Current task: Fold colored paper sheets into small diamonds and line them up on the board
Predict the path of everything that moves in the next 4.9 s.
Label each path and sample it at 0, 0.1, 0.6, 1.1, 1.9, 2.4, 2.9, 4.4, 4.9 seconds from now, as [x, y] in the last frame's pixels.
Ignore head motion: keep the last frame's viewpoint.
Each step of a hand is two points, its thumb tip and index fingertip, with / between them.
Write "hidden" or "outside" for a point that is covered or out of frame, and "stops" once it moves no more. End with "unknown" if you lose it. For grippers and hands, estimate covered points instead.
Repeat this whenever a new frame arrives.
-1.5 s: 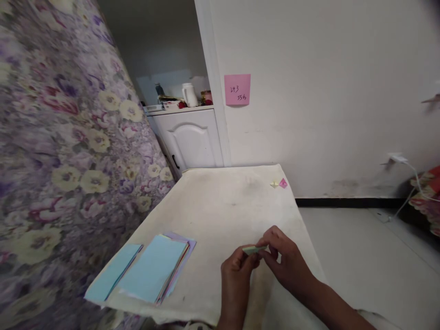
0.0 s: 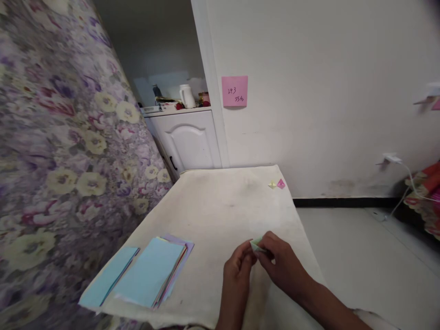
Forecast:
left hand: [254, 253]/[256, 241] [253, 251]/[257, 244] [252, 252]/[253, 256] [255, 252]/[252, 258] [260, 255]/[262, 265] [258, 256]/[258, 263] [261, 255]/[260, 262] [252, 248]/[255, 254] [253, 251]/[254, 256]
right hand: [260, 252]/[262, 260] [260, 252]/[261, 260] [260, 255]/[254, 250] [258, 253]/[260, 253] [260, 248]/[259, 252] [264, 244]/[262, 245] [261, 252]/[260, 252] [259, 256]/[258, 252] [258, 255]/[257, 252]

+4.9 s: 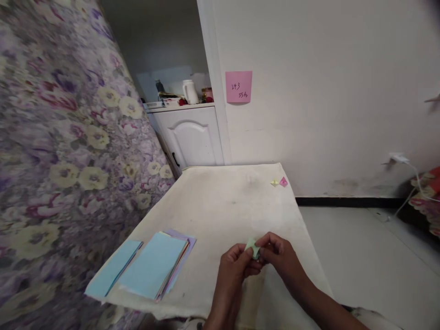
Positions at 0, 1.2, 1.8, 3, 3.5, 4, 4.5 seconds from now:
left hand: [255, 248]/[255, 252] [256, 250]/[255, 255] [253, 246]/[253, 253] [256, 251]/[252, 253] [255, 249]/[250, 254] [257, 252]/[251, 242] [254, 250]/[253, 247]

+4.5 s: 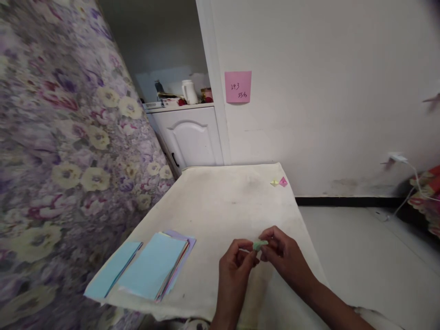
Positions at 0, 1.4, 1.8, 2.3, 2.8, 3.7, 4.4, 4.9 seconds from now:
light green folded paper: [257, 247] [252, 250] [253, 252] [252, 250] [251, 251] [248, 252] stops
left hand: [255, 250]/[254, 247] [251, 249]/[253, 248] [249, 249]/[253, 248] [247, 251]/[248, 243] [249, 255]/[249, 246] [252, 256]/[249, 246] [250, 258]/[248, 243] [248, 255]/[250, 250]
right hand: [261, 247]/[262, 244] [259, 253]/[256, 254] [258, 251]/[257, 255] [260, 251]/[260, 254] [261, 254]/[259, 256] [258, 256]/[255, 258] stops

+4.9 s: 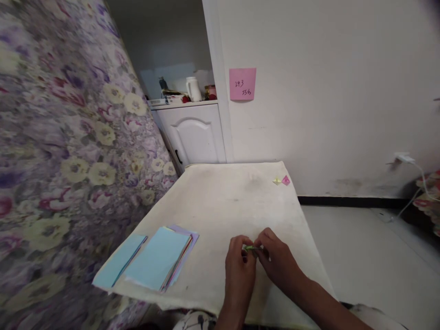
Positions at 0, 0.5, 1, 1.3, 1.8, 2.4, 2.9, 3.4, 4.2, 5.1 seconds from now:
left hand: [250, 251]/[253, 245] [251, 251]/[252, 251] [248, 248]/[250, 248] [248, 247]/[249, 248] [250, 250]/[254, 250] [252, 254]/[256, 245] [253, 245]/[252, 245] [253, 246]/[254, 245] [254, 244]/[253, 246] [242, 246]/[244, 242]
right hand: [261, 249]/[257, 253] [260, 250]/[257, 252] [262, 244]/[259, 244] [263, 243]/[259, 240] [264, 249]/[255, 249] [260, 247]/[257, 250] [261, 248]/[255, 253] [261, 249]/[257, 253] stops

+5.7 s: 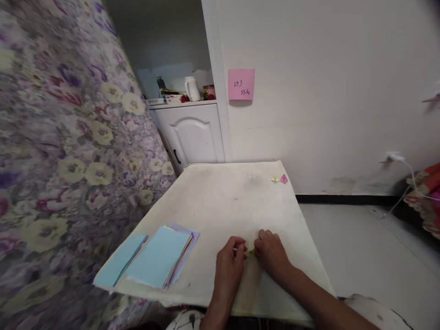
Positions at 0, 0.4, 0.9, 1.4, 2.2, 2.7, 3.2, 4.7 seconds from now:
right hand: [258, 247]/[259, 253] [260, 245]/[259, 249] [264, 245]/[260, 241] [271, 244]/[268, 245] [267, 245]/[263, 242] [260, 245]/[260, 250] stops

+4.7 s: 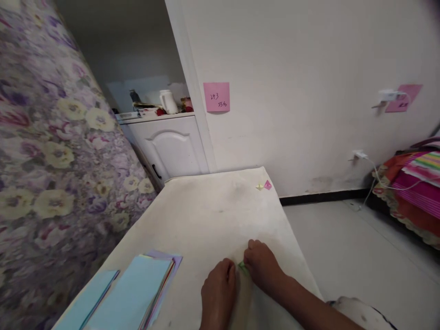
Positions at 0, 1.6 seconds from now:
light green folded paper: [242, 266] [253, 258]
left hand: [232, 266]/[235, 274] [245, 266]/[251, 271]
right hand: [249, 260]/[248, 264] [273, 239]/[268, 240]

